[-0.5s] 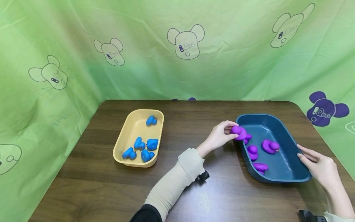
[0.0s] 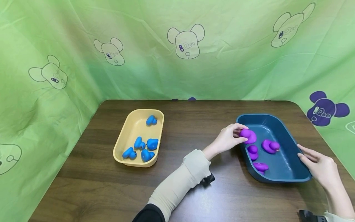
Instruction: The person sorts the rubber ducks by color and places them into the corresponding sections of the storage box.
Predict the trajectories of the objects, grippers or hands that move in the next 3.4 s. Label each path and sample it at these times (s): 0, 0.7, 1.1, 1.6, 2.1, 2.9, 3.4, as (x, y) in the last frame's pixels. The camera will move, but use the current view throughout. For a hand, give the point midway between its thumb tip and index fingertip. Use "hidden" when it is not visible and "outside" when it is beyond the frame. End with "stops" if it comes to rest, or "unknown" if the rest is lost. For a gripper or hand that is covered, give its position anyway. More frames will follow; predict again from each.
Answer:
purple rubber duck: (248, 136) (261, 142) (265, 145) (270, 149) (272, 152) (280, 160) (280, 160)
left hand: (257, 134) (269, 139) (274, 143) (278, 147) (282, 150) (277, 151) (265, 150)

